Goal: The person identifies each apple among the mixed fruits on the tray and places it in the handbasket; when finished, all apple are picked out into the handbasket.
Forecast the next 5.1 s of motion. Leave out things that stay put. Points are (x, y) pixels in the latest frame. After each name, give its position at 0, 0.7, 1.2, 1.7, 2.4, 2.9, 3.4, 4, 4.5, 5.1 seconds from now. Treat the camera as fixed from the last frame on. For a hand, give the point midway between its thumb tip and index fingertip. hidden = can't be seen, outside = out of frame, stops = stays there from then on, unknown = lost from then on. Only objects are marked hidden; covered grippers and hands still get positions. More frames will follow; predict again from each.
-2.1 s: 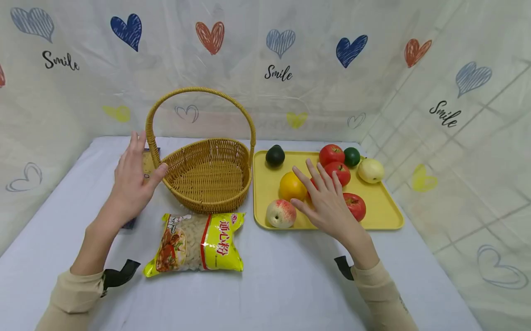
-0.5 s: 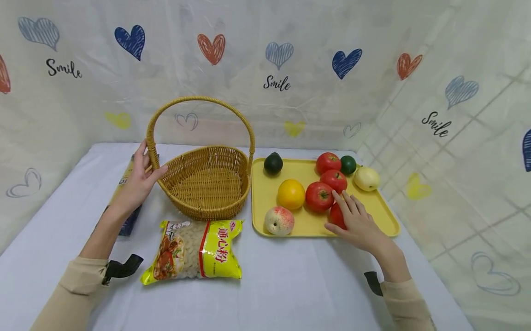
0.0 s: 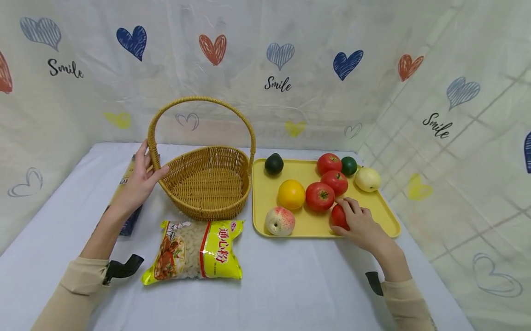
red apple: (341, 217) (322, 224) (302, 234) (274, 227) (200, 181) (183, 182) (181, 188) (181, 190) (182, 191) (189, 190)
right hand: (341, 215) (321, 226) (300, 236) (271, 230) (198, 186) (181, 185) (181, 190) (183, 193) (184, 192) (194, 191)

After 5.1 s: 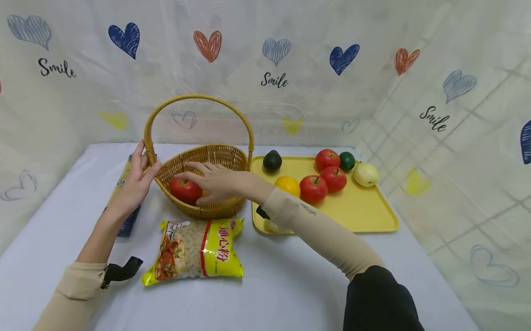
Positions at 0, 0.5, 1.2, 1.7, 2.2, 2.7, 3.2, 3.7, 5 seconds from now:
red apple: (327, 160) (327, 160) (327, 160) (327, 160) (324, 160) (316, 162) (314, 163) (309, 164) (267, 169)
right hand: (192, 191) (240, 176) (307, 152) (321, 155) (320, 162) (315, 165) (315, 167) (309, 165) (268, 178)

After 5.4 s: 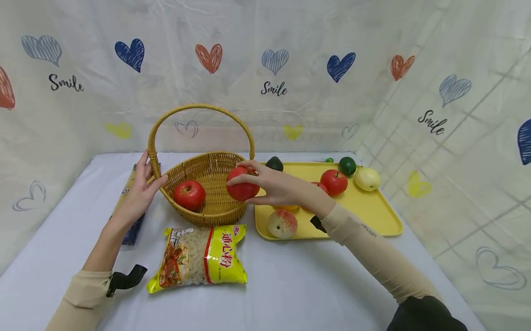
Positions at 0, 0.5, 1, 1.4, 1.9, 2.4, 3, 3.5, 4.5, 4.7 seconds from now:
red apple: (242, 184) (220, 180) (213, 182) (208, 180) (203, 176) (205, 176) stops
right hand: (245, 195) (222, 191) (215, 188) (211, 187) (206, 182) (206, 181) (213, 182) (223, 190) (304, 187) (325, 177)

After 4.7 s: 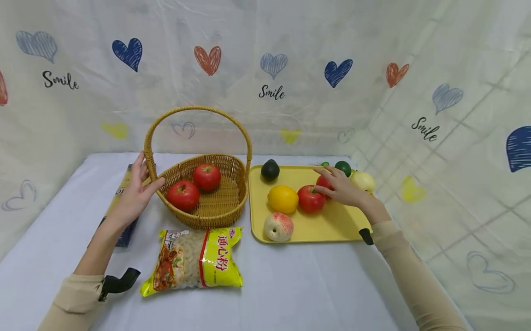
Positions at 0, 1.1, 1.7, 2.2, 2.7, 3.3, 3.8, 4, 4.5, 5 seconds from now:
red apple: (326, 185) (328, 190) (330, 196) (337, 217) (325, 217) (299, 215) (265, 206) (249, 199) (225, 186) (219, 180)
right hand: (321, 180) (327, 187) (331, 201) (337, 220) (326, 225) (300, 222) (265, 216) (249, 209) (226, 193) (218, 183)

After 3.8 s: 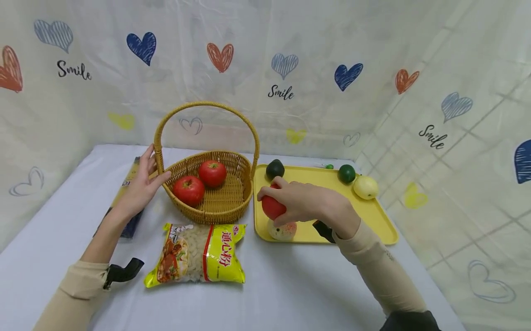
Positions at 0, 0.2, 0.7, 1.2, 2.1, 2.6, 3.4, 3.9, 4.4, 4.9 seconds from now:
red apple: (275, 204) (259, 197) (235, 183) (229, 177) (229, 184) (231, 185) (237, 181) stops
right hand: (273, 214) (257, 207) (234, 190) (226, 180) (228, 185) (231, 188) (270, 197) (310, 197) (316, 201) (313, 203)

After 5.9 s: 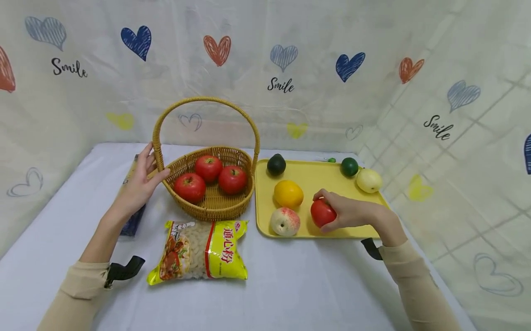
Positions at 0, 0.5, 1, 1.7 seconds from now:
red apple: (324, 213) (299, 208) (251, 192) (222, 188)
right hand: (326, 217) (298, 212) (249, 196) (220, 193)

